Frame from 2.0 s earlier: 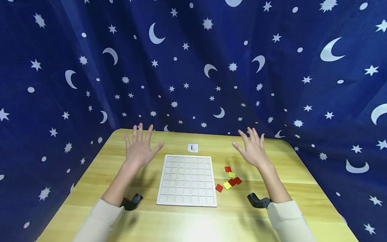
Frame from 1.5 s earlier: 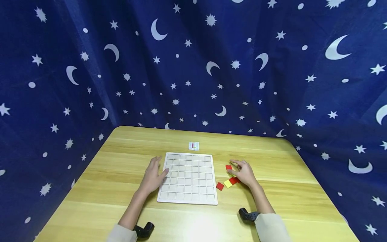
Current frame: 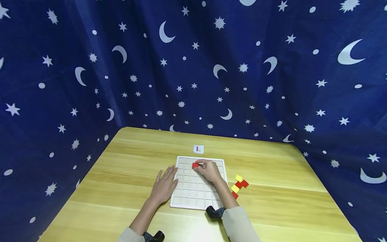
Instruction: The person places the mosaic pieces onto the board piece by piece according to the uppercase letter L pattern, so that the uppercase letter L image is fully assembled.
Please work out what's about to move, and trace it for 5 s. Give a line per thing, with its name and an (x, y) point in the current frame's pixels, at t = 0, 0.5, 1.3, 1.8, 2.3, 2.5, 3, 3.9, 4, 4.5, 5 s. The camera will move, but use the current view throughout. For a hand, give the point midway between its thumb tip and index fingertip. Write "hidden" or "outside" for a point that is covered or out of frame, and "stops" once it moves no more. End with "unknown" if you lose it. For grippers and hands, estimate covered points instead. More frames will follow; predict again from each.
red square tile: (245, 184) (245, 184) (245, 183) (245, 183) (228, 179) (212, 177) (195, 172) stops
right hand: (198, 167) (197, 168) (230, 175) (250, 185) (234, 181) (217, 180) (199, 174) (211, 182) (217, 186) (242, 201) (242, 198)

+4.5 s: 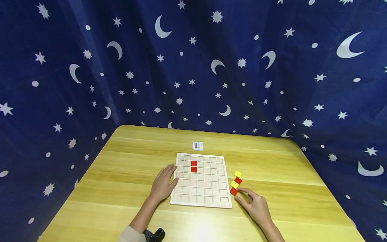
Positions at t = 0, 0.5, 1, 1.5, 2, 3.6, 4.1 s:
red square tile: (234, 192) (235, 189) (209, 181) (194, 176) stops
right hand: (241, 196) (241, 193) (216, 184) (200, 178) (199, 178) (245, 183) (245, 182)

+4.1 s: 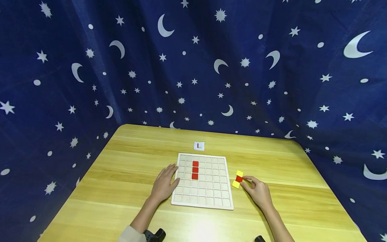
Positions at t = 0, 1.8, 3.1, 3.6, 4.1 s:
red square tile: (239, 179) (195, 183) stops
yellow square tile: (236, 184) (236, 184) (236, 184) (212, 184) (202, 183)
right hand: (247, 183) (201, 186) (241, 187) (218, 188) (206, 186)

